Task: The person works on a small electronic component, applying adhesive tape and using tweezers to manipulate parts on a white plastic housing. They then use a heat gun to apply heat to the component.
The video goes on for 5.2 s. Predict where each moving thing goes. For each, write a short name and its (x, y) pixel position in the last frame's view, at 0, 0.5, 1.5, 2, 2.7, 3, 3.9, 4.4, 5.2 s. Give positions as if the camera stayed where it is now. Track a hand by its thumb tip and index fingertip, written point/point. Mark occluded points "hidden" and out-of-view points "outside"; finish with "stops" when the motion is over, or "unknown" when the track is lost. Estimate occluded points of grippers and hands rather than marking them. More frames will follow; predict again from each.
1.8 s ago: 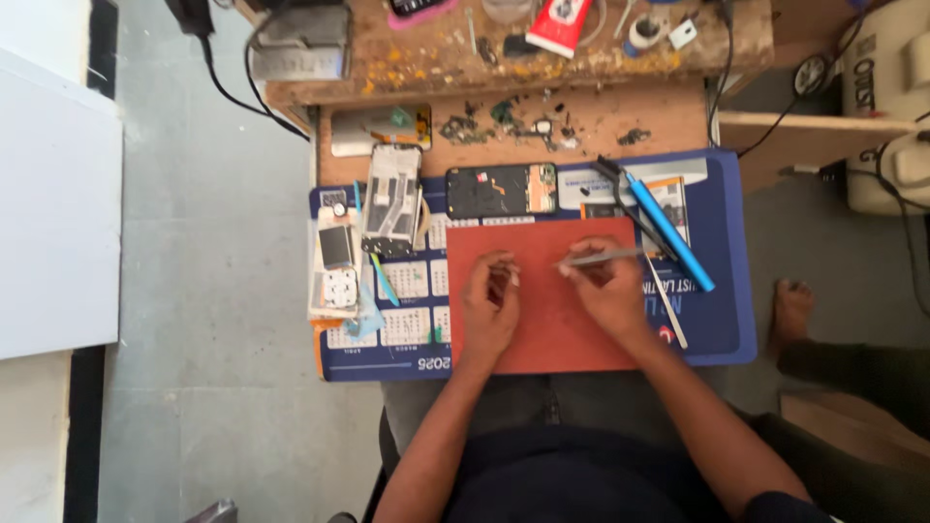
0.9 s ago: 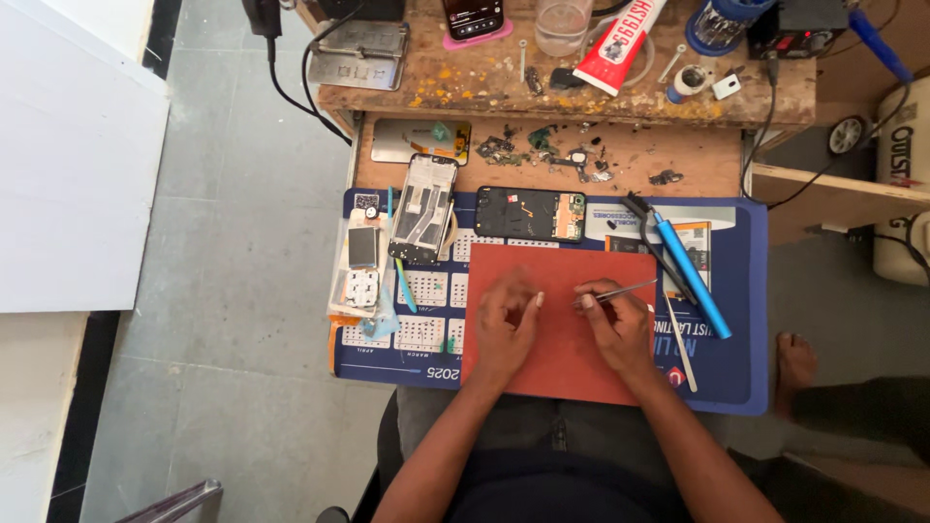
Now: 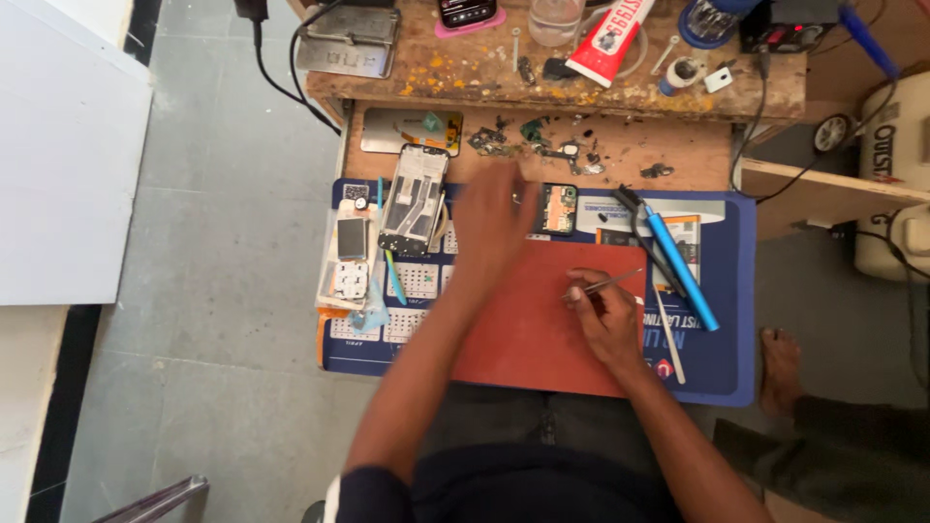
metal tweezers: (607, 283) (606, 286) (590, 293) stops
small circuit board: (525, 70) (530, 157) (540, 311) (530, 304) stops
thin white tape roll: (613, 44) (613, 44) hidden hidden (643, 102) (614, 225) (580, 373) (581, 368) (655, 356)
red and white glue tube: (612, 33) (612, 33) (612, 33) (649, 15) (608, 39) (608, 39) hidden hidden hidden
left hand: (537, 179)/(526, 155) (532, 86)/(534, 81) (521, 323)/(525, 313) (512, 311)/(514, 300) (512, 310)/(515, 302) (516, 311)/(508, 283) (547, 385)/(546, 354) (532, 355)/(535, 353) (444, 311)/(438, 303)
right hand: (572, 287)/(570, 272) (572, 289)/(569, 275) (622, 110)/(638, 79) (601, 44)/(632, 27) (647, 138)/(642, 115) (644, 249)/(645, 232) (601, 383)/(593, 372) (607, 390)/(607, 377) (660, 383)/(661, 323)

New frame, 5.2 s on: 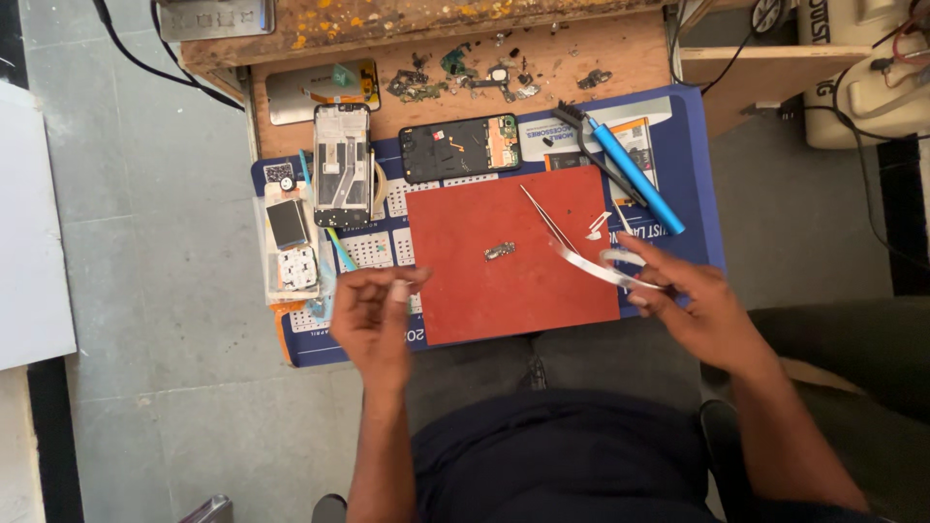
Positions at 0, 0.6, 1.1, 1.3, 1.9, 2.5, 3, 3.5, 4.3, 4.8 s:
thin white tape roll: (628, 270) (607, 286) (593, 310) (608, 259) (589, 183) stops
short strip of adhesive tape: hidden hidden hidden (482, 318) (520, 294) (557, 288) (542, 301) (544, 298) stops
left hand: (398, 281)/(391, 275) (576, 321)/(570, 296) (556, 340)/(555, 338) (480, 290)/(491, 292) (513, 302)/(508, 291) (525, 313)/(524, 302) (544, 318)/(551, 309) stops
right hand: (638, 297)/(626, 236) (618, 316)/(595, 266) (589, 348)/(579, 344) (592, 291)/(596, 294) (530, 308)/(529, 281) (556, 306)/(547, 291) stops

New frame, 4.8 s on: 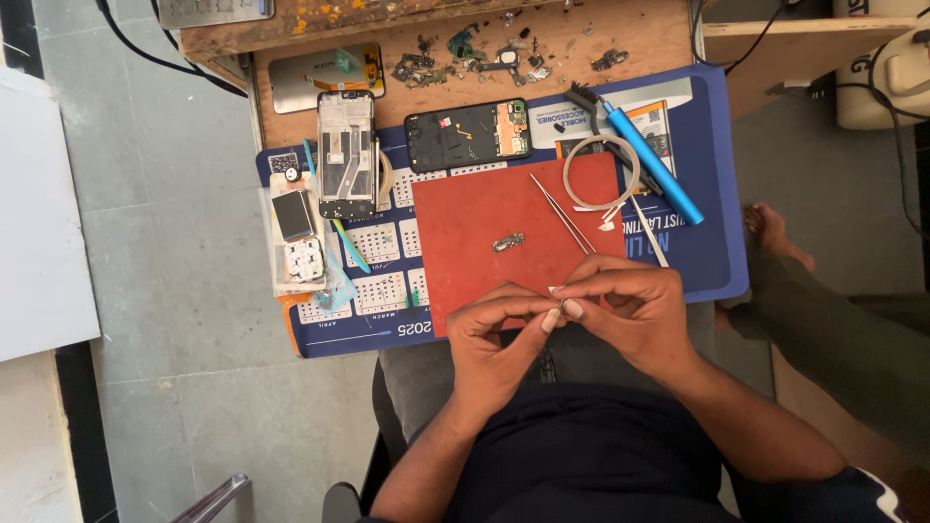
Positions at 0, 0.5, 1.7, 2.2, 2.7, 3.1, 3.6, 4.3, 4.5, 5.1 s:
short strip of adhesive tape: (555, 293) (558, 286) (561, 304) (562, 306) (562, 306) (561, 307) (559, 311) (528, 325) (523, 322) (527, 274)

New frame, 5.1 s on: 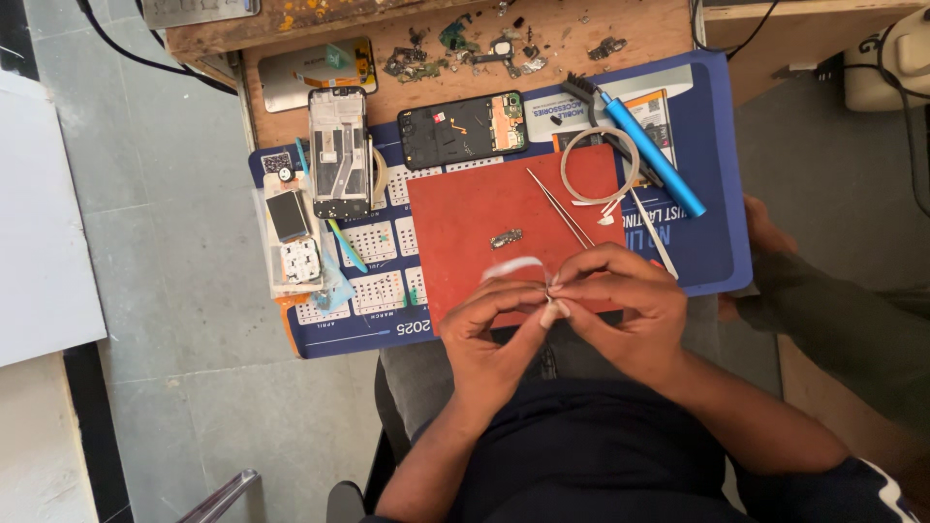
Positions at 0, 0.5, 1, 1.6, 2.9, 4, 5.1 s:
small circuit board: (506, 238) (506, 238) (506, 238) (506, 239) (555, 267) (556, 287) (559, 281)
short strip of adhesive tape: (520, 266) (541, 244) (543, 329) (604, 289) (571, 269) (566, 291) (580, 282)
left hand: (547, 310)/(544, 293) (530, 306)/(531, 296) (540, 321)/(543, 320) (502, 249)/(495, 226) (553, 280)/(554, 262) (557, 278)/(557, 289) (550, 280)/(554, 274)
right hand: (561, 303)/(557, 287) (579, 295)/(566, 281) (552, 335)/(538, 288) (623, 270)/(620, 261) (565, 273)/(561, 271) (566, 294)/(564, 290) (579, 287)/(575, 280)

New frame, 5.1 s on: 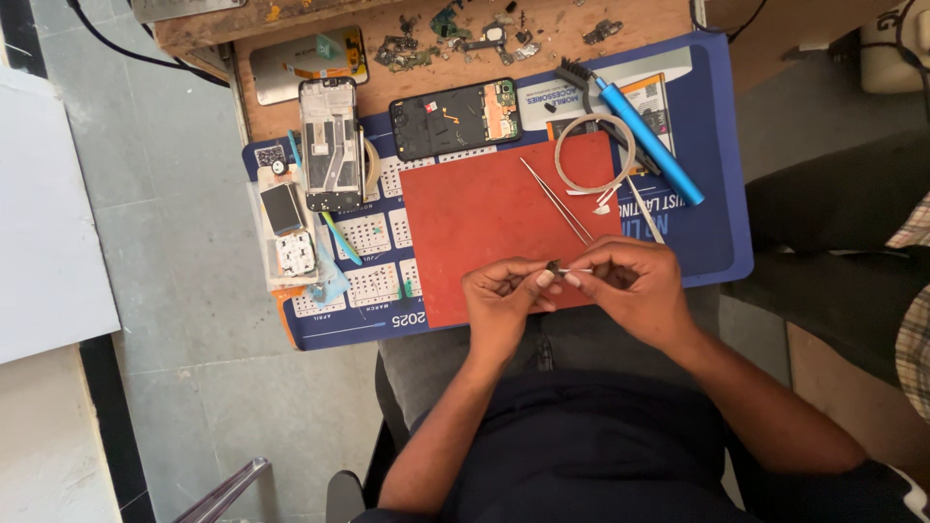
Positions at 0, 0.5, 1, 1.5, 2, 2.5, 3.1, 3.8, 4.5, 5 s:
small circuit board: (554, 270) (541, 276) (531, 257) (521, 253) (520, 254) (518, 256) (518, 256) (516, 262) (550, 269) (555, 271)
short strip of adhesive tape: (575, 272) (569, 266) (588, 266) (590, 249) (577, 263) (568, 291) (540, 305) (559, 257) (565, 274) (575, 276)
left hand: (545, 270)/(550, 264) (539, 268)/(538, 274) (527, 255)/(529, 257) (524, 257)/(521, 249) (565, 272)/(554, 252) (549, 275)/(549, 271) (530, 299)/(525, 296) (516, 265)/(511, 258) (546, 281)/(547, 263) (554, 286)/(556, 271)
right hand: (574, 276)/(570, 269) (571, 265)/(574, 260) (593, 226)/(586, 213) (584, 259)/(575, 235) (573, 273)/(564, 245) (567, 282)/(564, 267) (546, 311)/(544, 302) (572, 263)/(566, 260) (560, 279)/(559, 278) (564, 275)/(561, 273)

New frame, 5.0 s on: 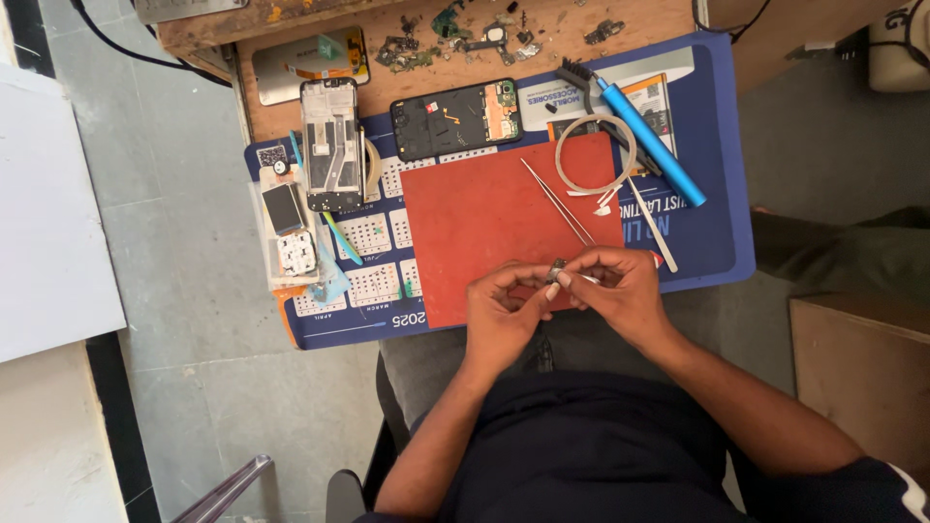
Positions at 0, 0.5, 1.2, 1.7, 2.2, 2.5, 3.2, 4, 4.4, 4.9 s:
short strip of adhesive tape: (577, 276) (572, 284) (589, 283) (589, 281) (589, 285) (594, 280) (591, 284) (591, 276) (597, 276) (589, 281)
left hand: (555, 286)/(557, 272) (545, 275)/(547, 282) (549, 285)/(553, 291) (550, 290)/(537, 278) (548, 282)/(550, 283) (537, 274)/(542, 267) (550, 283)/(543, 259) (541, 279)/(544, 268) (548, 280)/(552, 271) (542, 270)/(542, 274)

